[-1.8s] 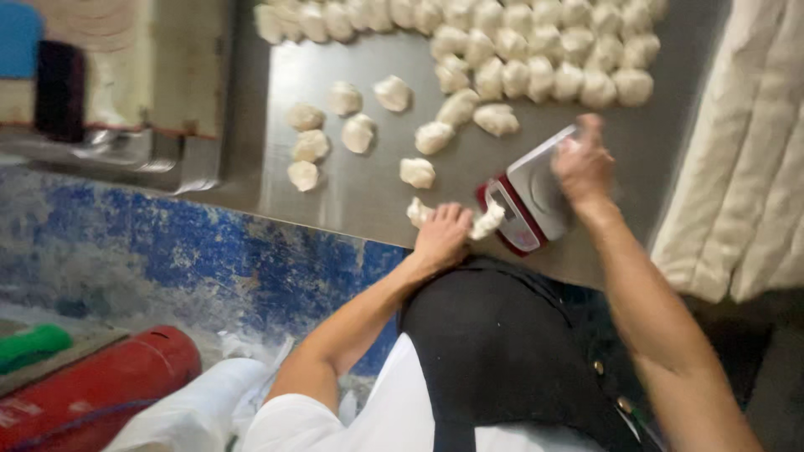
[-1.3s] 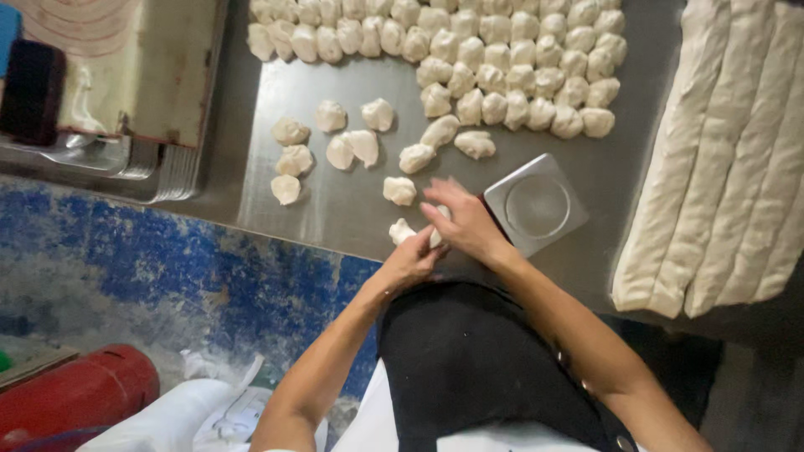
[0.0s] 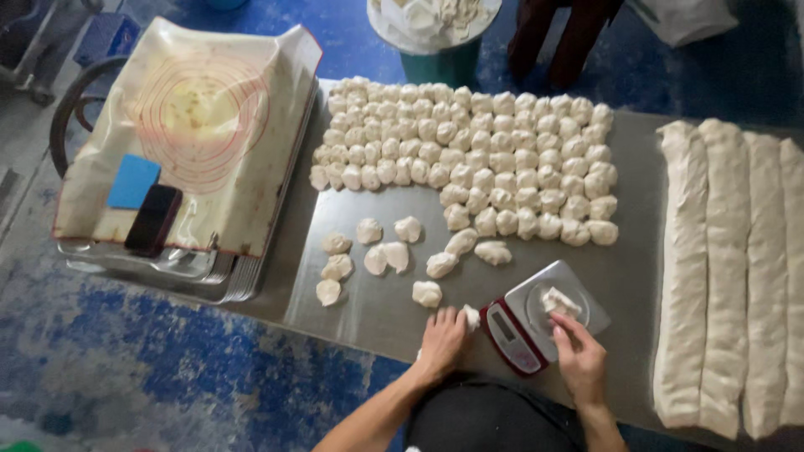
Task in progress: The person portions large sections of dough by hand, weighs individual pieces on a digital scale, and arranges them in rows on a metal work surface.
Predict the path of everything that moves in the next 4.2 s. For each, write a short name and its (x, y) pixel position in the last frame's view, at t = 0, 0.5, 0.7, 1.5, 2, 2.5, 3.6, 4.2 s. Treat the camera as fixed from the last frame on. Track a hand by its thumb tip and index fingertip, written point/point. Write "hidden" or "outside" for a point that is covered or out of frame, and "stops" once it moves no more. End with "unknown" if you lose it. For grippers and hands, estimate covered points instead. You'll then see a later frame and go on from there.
dough piece: (560, 303) (578, 295) (578, 295) (578, 295) (578, 295) (578, 295) (560, 310) (496, 304)
small dough scrap: (467, 318) (486, 335) (505, 352) (483, 339) (487, 341) (491, 343) (485, 335) (469, 335)
left hand: (465, 329)/(463, 310) (489, 349)/(487, 332) (499, 357)/(502, 344) (488, 342)/(484, 338) (509, 346)/(512, 359) (494, 343)/(497, 338) (484, 363)/(479, 317) (461, 348)/(459, 350)
right hand: (554, 324)/(552, 308) (500, 335)/(500, 334) (504, 356)/(503, 344) (570, 330)/(587, 309) (518, 357)/(517, 337) (557, 330)/(582, 301) (540, 320)/(578, 288) (488, 297)/(503, 278)

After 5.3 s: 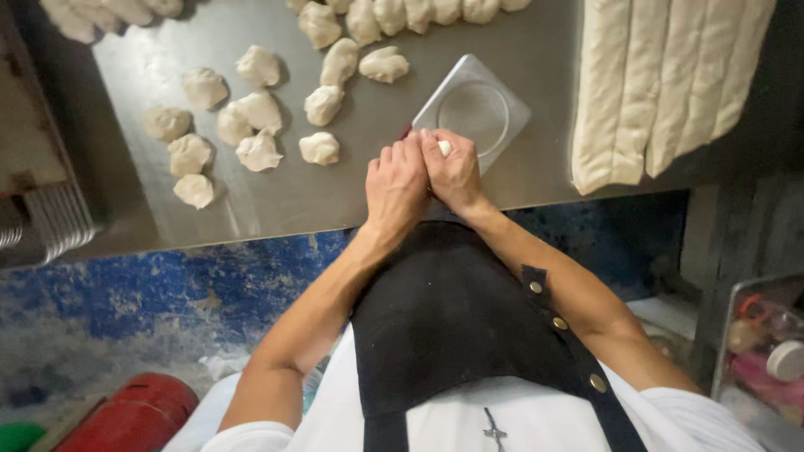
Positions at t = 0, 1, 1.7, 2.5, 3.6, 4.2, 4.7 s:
dough piece: hidden (491, 105) (487, 118) (475, 107) (477, 91) (300, 169) (304, 184)
small dough scrap: (442, 148) (459, 151) (417, 147) (390, 144) hidden (242, 135) (457, 128)
left hand: (418, 156)/(414, 137) (468, 158)/(471, 139) (430, 157)/(416, 118) (408, 156)/(397, 128) (391, 152)/(394, 159) (256, 147)/(223, 124) (382, 162)/(363, 131)
right hand: (426, 128)/(424, 147) (473, 148)/(477, 144) (463, 149)/(477, 119) (455, 151)/(470, 98) (465, 117)/(478, 79) (336, 202)/(306, 177) (469, 128)/(476, 106)

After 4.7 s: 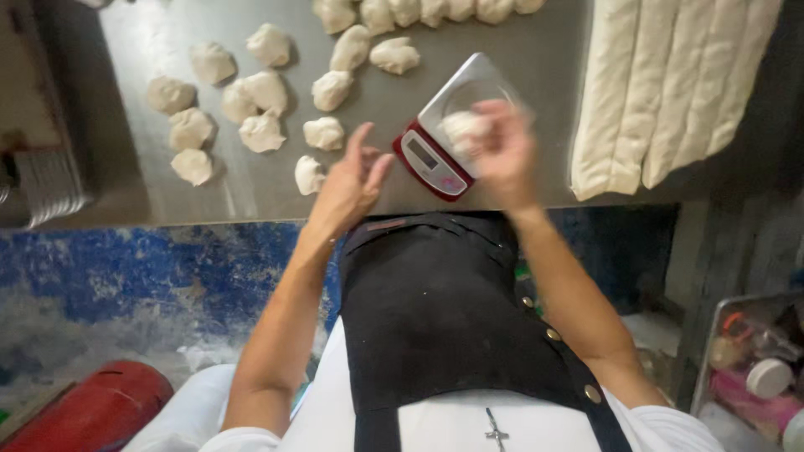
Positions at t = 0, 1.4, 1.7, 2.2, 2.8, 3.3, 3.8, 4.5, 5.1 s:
dough piece: (171, 94) (171, 94) (171, 94) (171, 94) (161, 70) (128, 78) (144, 97) outside outside
dough piece: (191, 129) (191, 129) (191, 129) (191, 129) (191, 129) (191, 129) (191, 129) (191, 129) (88, 63)
dough piece: (212, 63) (212, 63) (212, 63) (186, 46) (147, 22) outside outside stops
dough piece: (269, 45) (269, 45) (269, 45) (269, 45) (269, 45) (269, 45) (265, 10) outside outside
dough piece: (394, 55) (277, 81) (204, 46) outside outside stops
dough piece: (266, 92) (266, 92) (266, 92) (266, 92) (266, 92) (266, 92) (266, 92) (266, 92) (211, 36)
dough piece: (309, 175) (133, 132) outside outside outside stops
small dough scrap: (465, 129) outside stops
left hand: (390, 158)/(372, 126) (158, 128)/(145, 125) (113, 19)/(96, 10) (116, 27)/(97, 10) (172, 68)/(169, 50) (138, 57)/(147, 67) (156, 74)/(167, 100) (126, 15)/outside (76, 44)/(105, 40)
right hand: (477, 130)/(485, 109) (290, 50)/(271, 63) (229, 10)/(240, 49) (138, 16)/outside (187, 49)/(172, 19) outside (262, 4)/outside outside (242, 43)/(249, 30)

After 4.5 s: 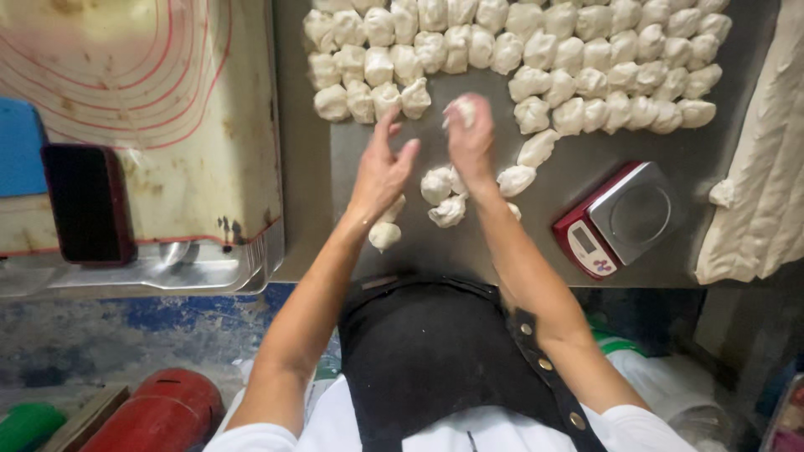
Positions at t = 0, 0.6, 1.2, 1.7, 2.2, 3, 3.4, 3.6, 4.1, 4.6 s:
dough piece: (394, 207) (361, 175) (403, 196) (473, 134) (489, 96) stops
dough piece: (462, 114) (461, 88) stops
dough piece: (436, 186) (436, 186) (436, 186) (436, 186) (405, 162) (497, 85) (531, 96) stops
dough piece: (515, 181) (515, 181) (515, 181) (515, 181) (515, 181) (515, 181) (515, 181) (524, 185) (551, 161) (561, 148)
dough piece: (457, 181) (481, 175) (502, 94) (510, 90) stops
dough piece: (447, 211) (447, 211) (447, 211) (447, 211) (447, 211) (379, 211) (380, 203) (396, 192) (403, 211) (381, 208)
left hand: (415, 145)/(396, 113) (346, 151)/(365, 147) (412, 197)/(408, 192) (427, 128)/(438, 116) (383, 139)/(395, 134) (393, 187)/(393, 197) (383, 172)/(385, 195) (403, 194)/(404, 174) (419, 199)/(407, 214) (394, 198)/(387, 214)
right hand: (451, 111)/(459, 97) (480, 169)/(481, 155) (503, 73)/(509, 68) (465, 126)/(466, 116) (513, 118)/(508, 114) (490, 85)/(517, 65) (535, 113)/(541, 121) (512, 184)/(527, 171) (503, 134)/(512, 137) (522, 140)/(549, 120)

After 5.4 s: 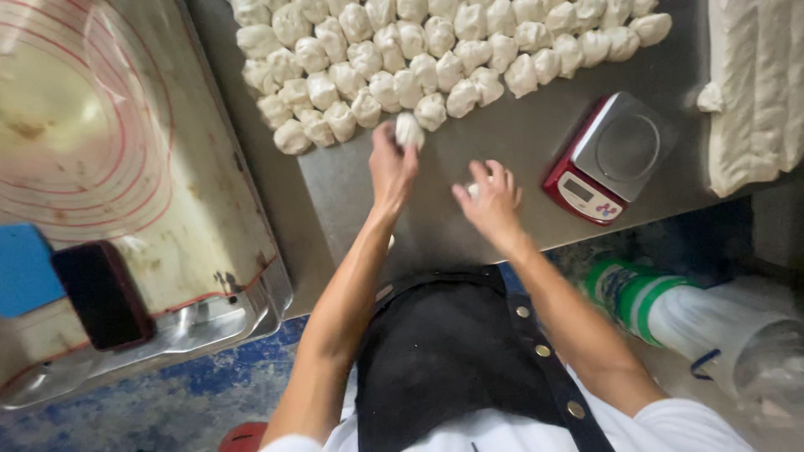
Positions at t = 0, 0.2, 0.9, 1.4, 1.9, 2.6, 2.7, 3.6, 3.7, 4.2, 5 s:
red and silver digital scale: (611, 157) (611, 157) (611, 157) (611, 157) (611, 157) (611, 157) (611, 157) (725, 118) (740, 100) (767, 113) (767, 113)
long dough strip: (726, 94) (726, 94) (726, 94) (726, 94) (726, 94) (726, 94) (726, 94) (726, 94) (726, 94) (736, 59) outside
dough piece: (389, 241) (387, 241) (380, 240) (474, 104) (479, 81) hidden hidden hidden hidden hidden hidden
dough piece: (475, 192) (481, 186) (477, 125) (514, 100) (502, 72) hidden hidden hidden hidden hidden hidden
dough piece: (408, 131) (410, 120) (415, 125) (415, 125) (415, 125) (376, 124) (379, 121) hidden hidden hidden hidden
small dough scrap: (710, 98) (710, 98) (710, 98) (710, 98) (710, 98) (710, 98) (710, 98) outside outside (757, 205) (765, 121)
left hand: (408, 147)/(388, 128) (419, 131)/(399, 108) (402, 231)/(388, 202) (488, 131)/(496, 98) (413, 208)/(402, 181) (372, 133)/(349, 125) (376, 134)/(350, 124) (676, 155)/(694, 120) (686, 136)/(702, 103) outside outside
right hand: (456, 195)/(471, 170) (469, 175)/(468, 167) (464, 123)/(472, 95) (519, 95)/(518, 86) (528, 80)/(530, 55) (522, 188)/(519, 178) (561, 179)/(561, 170) (747, 133)/(756, 125) (756, 160)/(769, 151) (683, 209)/(704, 198) (702, 151)/(691, 147)

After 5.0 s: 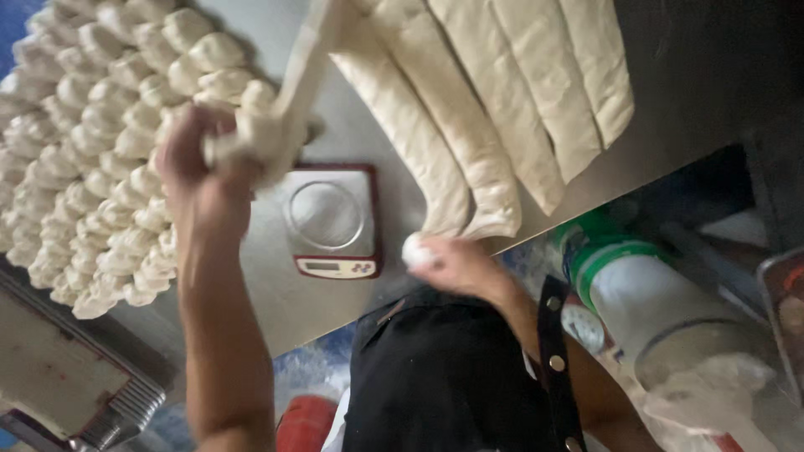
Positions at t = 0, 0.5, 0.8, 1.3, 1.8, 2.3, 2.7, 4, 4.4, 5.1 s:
long dough strip: (352, 56) (360, 124) (340, 183) (347, 320) (342, 390) (319, 413) (264, 336) (255, 360) (218, 416) (182, 448)
left hand: (248, 163)/(235, 142) (233, 441)/(199, 447) outside (186, 391)/(157, 376) (400, 343)/(381, 315) (298, 410)/(306, 389) (263, 342)/(229, 334) (383, 346)/(371, 343) (376, 362)/(350, 328) (365, 370)/(367, 331)
right hand: (413, 269)/(417, 255) (414, 96)/(397, 34) (403, 85)/(403, 70) (346, 394)/(317, 368) (449, 253)/(440, 230) (510, 366)/(490, 356) (361, 357)/(350, 351) (403, 324)/(387, 309) (377, 346)/(379, 313) (330, 389)/(339, 355)

